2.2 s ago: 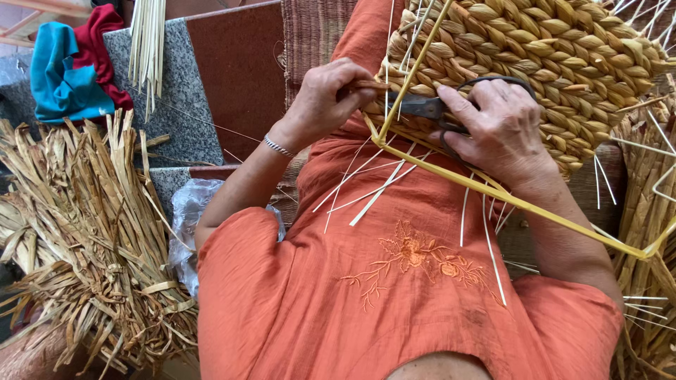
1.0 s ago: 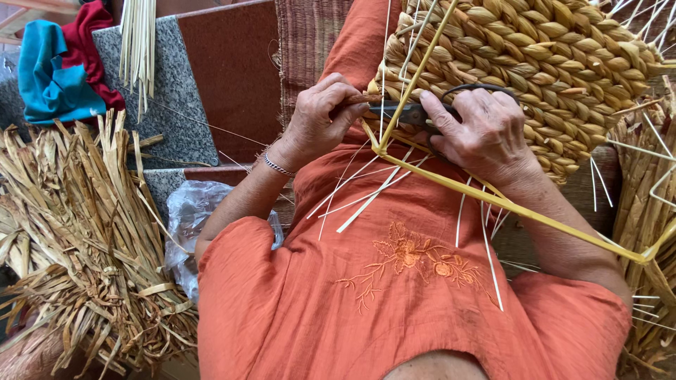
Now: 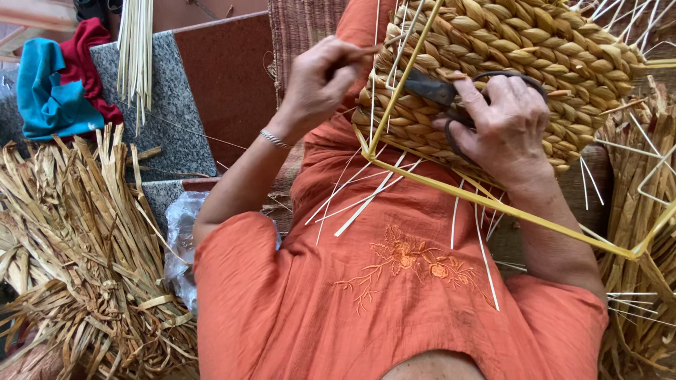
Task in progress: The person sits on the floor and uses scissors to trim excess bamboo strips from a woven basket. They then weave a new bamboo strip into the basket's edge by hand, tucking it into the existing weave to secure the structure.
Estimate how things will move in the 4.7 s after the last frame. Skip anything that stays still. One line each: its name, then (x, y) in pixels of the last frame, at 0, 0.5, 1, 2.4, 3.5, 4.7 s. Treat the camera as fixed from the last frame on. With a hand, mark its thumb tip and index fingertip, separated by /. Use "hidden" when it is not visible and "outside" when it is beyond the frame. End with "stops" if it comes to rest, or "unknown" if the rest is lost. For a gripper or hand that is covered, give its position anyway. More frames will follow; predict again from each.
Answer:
black metal scissors: (454, 96) (453, 89) (444, 88) (485, 109) (514, 99) (498, 83)
woven basket with yellow frame: (492, 87) (503, 86) (503, 85) (521, 97) stops
left hand: (349, 64)/(358, 64) (392, 52)/(392, 46) (386, 53)/(392, 49) (467, 95)/(459, 91) (495, 37)/(505, 21) (462, 43)/(470, 19)
right hand: (438, 121)/(460, 79) (439, 117)/(463, 74) (418, 114)/(449, 65) (466, 131)/(500, 89) (487, 120)/(529, 70) (479, 121)/(519, 69)

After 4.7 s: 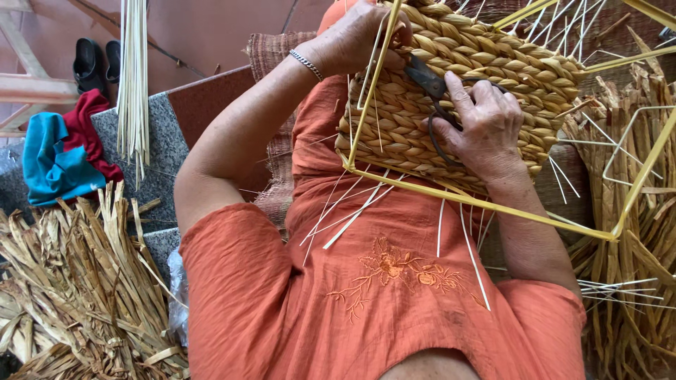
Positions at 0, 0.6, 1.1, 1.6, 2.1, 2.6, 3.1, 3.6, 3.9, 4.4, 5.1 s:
black metal scissors: (437, 91) (432, 85) (422, 84) (418, 87) (437, 82) (429, 82) (427, 78) (430, 40) (425, 40) (416, 36) (415, 36)
left hand: (401, 63)/(402, 44) (404, 43)/(397, 29) (404, 37)/(396, 26) (397, 14)/(383, 18) (404, 35)/(394, 30) (397, 28)/(386, 29) (352, 9)/(356, 17) outside outside outside outside
right hand: (431, 126)/(450, 76) (420, 113)/(440, 65) (412, 105)/(429, 64) (410, 110)/(424, 70) (423, 111)/(444, 62) (416, 105)/(435, 61) (413, 107)/(435, 62) (422, 73)/(443, 19) (418, 72)/(436, 18) (416, 63)/(425, 16) (410, 69)/(426, 19)

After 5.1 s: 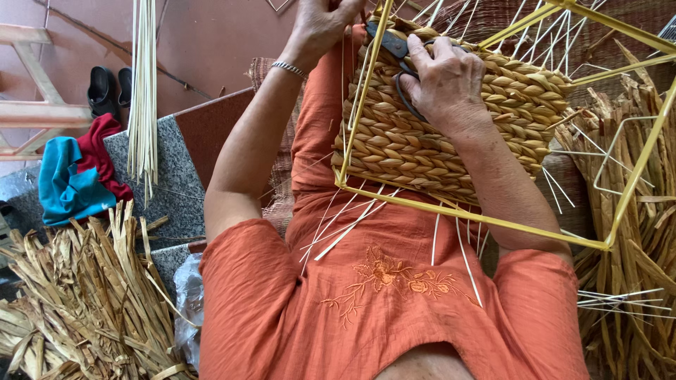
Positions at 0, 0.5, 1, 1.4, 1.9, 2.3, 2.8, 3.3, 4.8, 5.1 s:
black metal scissors: (404, 53) (406, 51) (396, 59) (446, 60) (428, 60) (425, 65) (410, 61) (409, 58) (510, 186) (492, 178)
left hand: outside/(359, 6) (370, 11)/(362, 13) (366, 8)/(358, 16) (374, 9)/(377, 7) (378, 6)/(365, 3) (389, 1)/(384, 1) (381, 3)/outside (381, 5)/outside (489, 102)/(495, 100) (481, 104)/(490, 102)
right hand: (400, 83)/(413, 36) (407, 80)/(416, 33) (393, 82)/(408, 42) (442, 90)/(463, 49) (425, 88)/(430, 47) (420, 84)/(426, 54) (410, 87)/(420, 47) (416, 83)/(426, 45) (557, 200)/(488, 172) (539, 179)/(465, 168)

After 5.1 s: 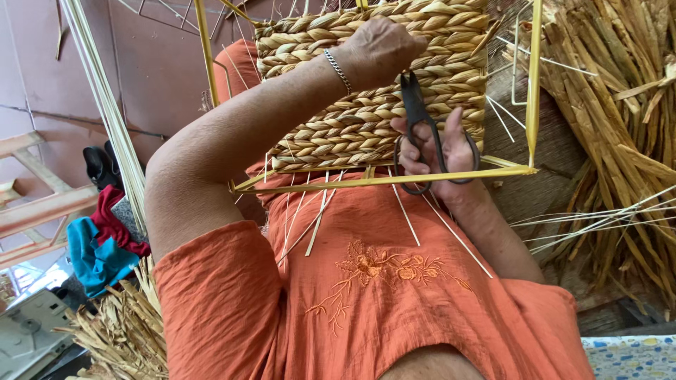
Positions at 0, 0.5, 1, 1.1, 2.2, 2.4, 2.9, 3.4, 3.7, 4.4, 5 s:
black metal scissors: (420, 125) (413, 119) (411, 117) (412, 116) (408, 116) (428, 105) (423, 92) (425, 87) (422, 88) (446, 101) (461, 105)
woven basket with yellow frame: (374, 91) (373, 90) (371, 87) (371, 87) (372, 86) (371, 86) (365, 85) (364, 83) (361, 82) (365, 85) (371, 89)
left hand: (398, 55)/(405, 50) (388, 63)/(398, 63) (393, 58)/(395, 61) (393, 55)/(394, 58) (386, 57)/(378, 52) (369, 42)/(367, 46) (405, 27)/(397, 24) (408, 27)/(403, 25) (409, 29)/(403, 28) (426, 21)/(418, 25) (480, 35)/(469, 31)
right hand: (463, 107)/(394, 125) (451, 100)/(388, 118) (437, 99)/(384, 115) (439, 100)/(385, 117) (438, 102)/(382, 122) (468, 89)/(400, 99) (460, 70)/(392, 89) (465, 68)/(395, 80) (459, 67)/(390, 83) (486, 98)/(419, 90) (504, 99)/(433, 88)

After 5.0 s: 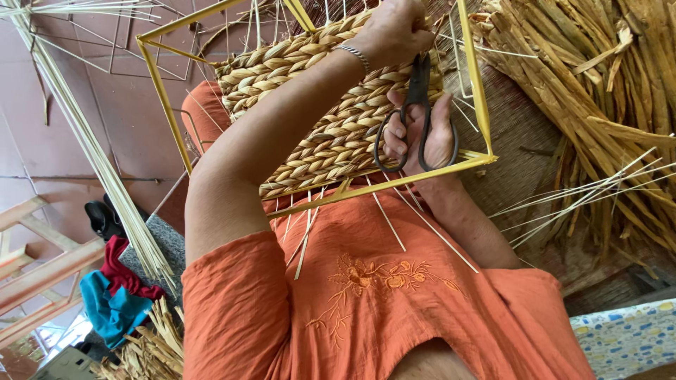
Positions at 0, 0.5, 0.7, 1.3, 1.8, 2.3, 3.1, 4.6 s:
left hand: (427, 36)/(417, 33) (421, 31)/(410, 29) (423, 34)/(409, 32) (421, 31)/(406, 33) (423, 42)/(403, 42) (417, 42)/(402, 44) (404, 21)/(404, 22) (424, 35)/(417, 34)
right hand: (456, 95)/(389, 97) (445, 92)/(387, 98) (451, 92)/(389, 92) (447, 100)/(384, 100) (443, 95)/(385, 100) (443, 94)/(385, 101) (445, 106)/(380, 106) (446, 89)/(385, 95)

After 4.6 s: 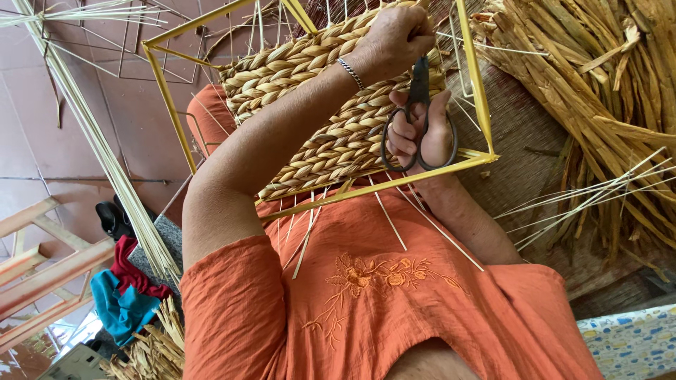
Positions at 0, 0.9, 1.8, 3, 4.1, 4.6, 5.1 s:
black metal scissors: (418, 106) (427, 140) (444, 168) (418, 160) (422, 179) (524, 213) (530, 175)
woven basket with yellow frame: (336, 106) (359, 107) (358, 112) (342, 118) (343, 115) (343, 115) (341, 125)
left hand: (430, 38)/(423, 37) (359, 59)/(356, 65) (398, 101)/(399, 93) (393, 114)/(386, 114) (356, 103)/(352, 102) unknown
right hand: (452, 92)/(391, 97) (432, 146)/(401, 140) (435, 186)/(440, 156) (450, 149)/(398, 163) (422, 195)/(410, 181) (512, 236)/(497, 200) (518, 171)/(528, 138)

